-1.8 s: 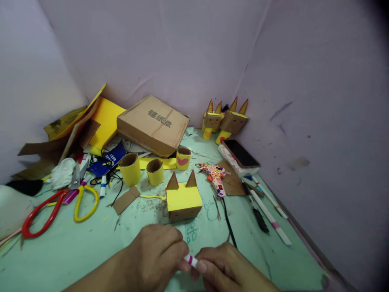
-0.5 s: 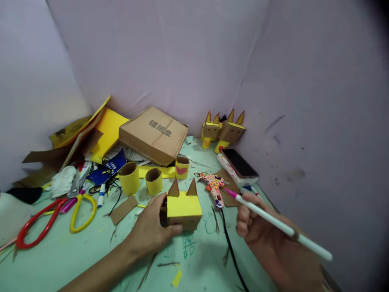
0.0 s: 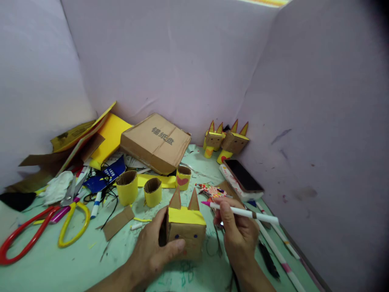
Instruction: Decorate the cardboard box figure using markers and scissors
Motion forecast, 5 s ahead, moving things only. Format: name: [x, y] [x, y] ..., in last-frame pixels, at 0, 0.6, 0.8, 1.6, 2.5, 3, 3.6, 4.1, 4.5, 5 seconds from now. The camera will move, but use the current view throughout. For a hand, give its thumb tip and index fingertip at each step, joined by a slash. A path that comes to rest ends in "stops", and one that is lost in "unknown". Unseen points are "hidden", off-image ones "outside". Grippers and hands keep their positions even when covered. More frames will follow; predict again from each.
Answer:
white marker with pink tip: [242, 213] [231, 209] [233, 209] [230, 211] [226, 213] [229, 213] [233, 211] [234, 210] [239, 210] [241, 209]
left hand: [185, 240]/[180, 206] [185, 246]/[179, 210] [185, 249]/[179, 210] [185, 248]/[179, 210] [184, 247]/[179, 212] [183, 248]/[178, 212] [183, 250]/[179, 212] [183, 250]/[178, 212] [185, 252]/[178, 213] [184, 246]/[179, 210]
right hand: [222, 203]/[214, 204] [213, 200]/[205, 198] [213, 198]/[205, 197] [210, 202]/[203, 206] [208, 207]/[203, 210] [210, 204]/[204, 206] [213, 202]/[206, 207] [215, 201]/[208, 198] [220, 199]/[212, 202] [222, 200]/[216, 202]

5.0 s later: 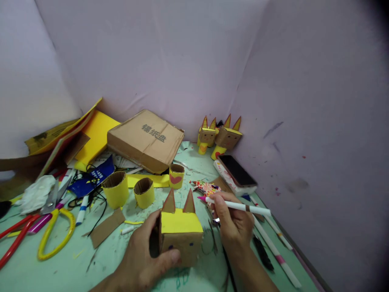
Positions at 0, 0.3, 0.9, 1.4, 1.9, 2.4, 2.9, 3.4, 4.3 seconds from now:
white marker with pink tip: [235, 205] [226, 205] [226, 206] [227, 207] [222, 210] [207, 219] [203, 218] [201, 216] [194, 221]
cardboard box head with yellow top and pointed ears: [181, 234] [180, 233] [180, 234] [180, 235] [179, 239] [178, 239] [178, 239] [177, 240] [176, 242]
left hand: [176, 249]/[172, 210] [178, 245]/[174, 209] [177, 245]/[174, 209] [176, 246]/[173, 211] [175, 256]/[167, 208] [177, 260]/[170, 207] stops
right hand: [216, 198]/[209, 200] [209, 199]/[203, 202] [211, 201]/[205, 210] [211, 203]/[206, 212] [199, 203]/[194, 205] [191, 209]/[185, 214] [186, 209]/[180, 210] [184, 208]/[179, 209] [179, 217]/[173, 220]

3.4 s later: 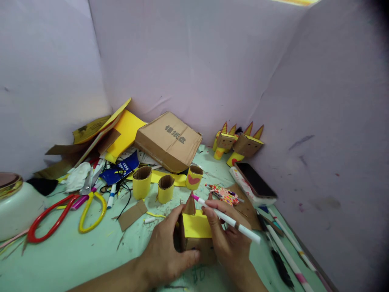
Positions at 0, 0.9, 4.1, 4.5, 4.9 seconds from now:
white marker with pink tip: [226, 217] [219, 221] [226, 141] [242, 137] [269, 208]
cardboard box head with yellow top and pointed ears: [198, 236] [197, 237] hidden hidden [199, 226]
right hand: [208, 207]/[203, 207] [203, 215]/[198, 216] [220, 141]/[227, 137] [233, 132]/[234, 132] [242, 197]/[243, 189]

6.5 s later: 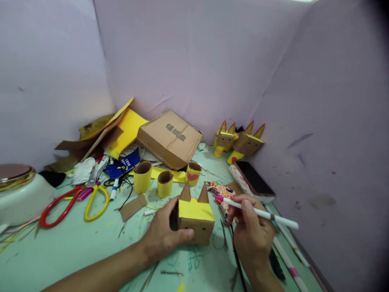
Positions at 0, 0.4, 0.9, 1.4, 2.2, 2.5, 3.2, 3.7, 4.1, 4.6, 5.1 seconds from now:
white marker with pink tip: [256, 212] [241, 209] [230, 210] [228, 210] [230, 211] [227, 212] [228, 213] [230, 214] stops
cardboard box head with yellow top and pointed ears: [195, 220] [197, 228] stops
left hand: [197, 233]/[194, 198] [195, 238]/[197, 203] [198, 242]/[197, 208] [198, 242]/[197, 211] [198, 243]/[196, 215] [198, 243]/[195, 213] [198, 243]/[196, 215] [198, 242]/[197, 211] stops
right hand: [244, 198]/[232, 202] [227, 200]/[219, 199] [215, 202]/[209, 199] [212, 201]/[206, 198] [215, 202]/[207, 207] [214, 204]/[207, 211] [215, 205]/[207, 212] [215, 205]/[208, 211] stops

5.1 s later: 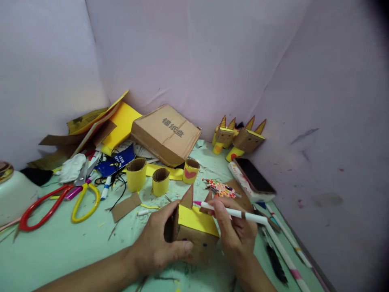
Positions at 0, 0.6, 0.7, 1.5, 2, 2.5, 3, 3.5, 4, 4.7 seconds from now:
white marker with pink tip: [230, 212] [264, 209] [253, 210] [249, 211] [255, 209] [255, 212] [247, 213] [251, 211] [246, 210] [241, 213]
left hand: [195, 247]/[194, 209] [192, 240]/[191, 203] [193, 242]/[190, 204] [194, 245]/[189, 202] [195, 244]/[191, 201] [193, 241]/[192, 201] [191, 242]/[188, 203] [193, 243]/[189, 203] [194, 244]/[189, 204] [196, 243]/[193, 203]
right hand: [215, 204]/[207, 209] [247, 197]/[237, 200] [238, 199]/[229, 202] [233, 200]/[225, 207] [239, 198]/[230, 200] [239, 201]/[230, 200] [232, 201]/[222, 205] [233, 199]/[226, 200] [229, 199]/[221, 204] [226, 202]/[216, 210]

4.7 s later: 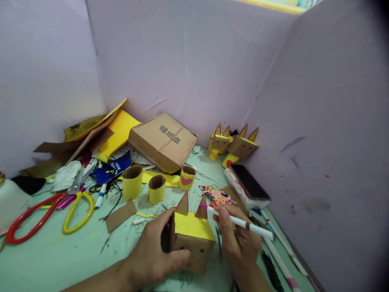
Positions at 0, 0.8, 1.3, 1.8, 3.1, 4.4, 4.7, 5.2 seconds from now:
white marker with pink tip: [236, 221] [231, 224] [233, 223] [231, 221] [225, 222] [224, 225] [225, 225] [245, 222]
left hand: [192, 253]/[189, 211] [192, 254]/[191, 213] [191, 253]/[190, 211] [191, 255]/[188, 215] [186, 256]/[187, 221] [188, 255]/[185, 218] [188, 256]/[187, 223] [188, 257]/[184, 208]
right hand: [221, 210]/[212, 218] [216, 214]/[209, 224] [219, 213]/[211, 223] [216, 210]/[208, 210] [210, 213]/[202, 211] [209, 216]/[202, 224] [209, 216]/[202, 225] [227, 209]/[218, 210]

